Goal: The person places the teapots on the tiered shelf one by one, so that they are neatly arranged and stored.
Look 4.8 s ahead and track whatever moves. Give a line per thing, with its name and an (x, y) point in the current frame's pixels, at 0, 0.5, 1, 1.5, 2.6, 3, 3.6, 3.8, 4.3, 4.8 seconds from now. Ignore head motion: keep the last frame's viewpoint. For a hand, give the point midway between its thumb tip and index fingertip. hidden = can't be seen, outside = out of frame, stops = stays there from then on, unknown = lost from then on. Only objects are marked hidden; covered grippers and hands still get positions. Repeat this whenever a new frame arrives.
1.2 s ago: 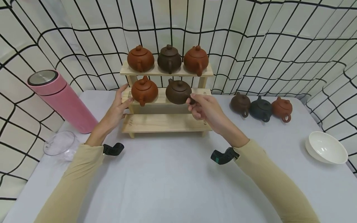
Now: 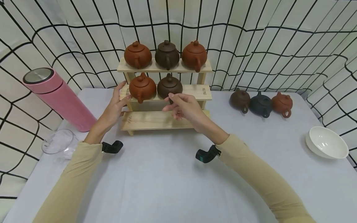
purplish brown clay teapot: (240, 100) (240, 100) (240, 100) (240, 100) (237, 99) (239, 100) (228, 90) (214, 91) (198, 90) (197, 89)
right hand: (161, 99) (195, 101) (238, 105) (237, 112) (227, 108) (232, 108) (224, 104) (212, 106) (195, 104) (192, 102)

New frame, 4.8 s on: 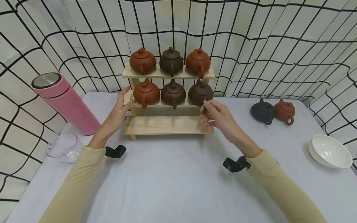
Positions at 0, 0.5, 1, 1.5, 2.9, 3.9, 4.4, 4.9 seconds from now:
black clay teapot: (262, 111) (262, 111) (262, 111) (262, 111) (257, 97) (167, 133) (158, 125) (155, 122)
right hand: (195, 108) (227, 103) (265, 116) (256, 121) (254, 110) (177, 147) (161, 138) (150, 137)

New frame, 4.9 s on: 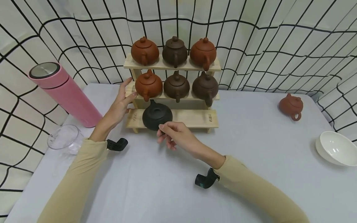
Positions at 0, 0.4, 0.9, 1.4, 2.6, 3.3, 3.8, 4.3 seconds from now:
red clay teapot: (291, 105) (291, 105) (291, 105) (291, 105) (291, 105) (289, 105) (271, 83) (229, 94)
right hand: (153, 131) (141, 133) (166, 133) (248, 106) (274, 110) (275, 109) (261, 99) (233, 119)

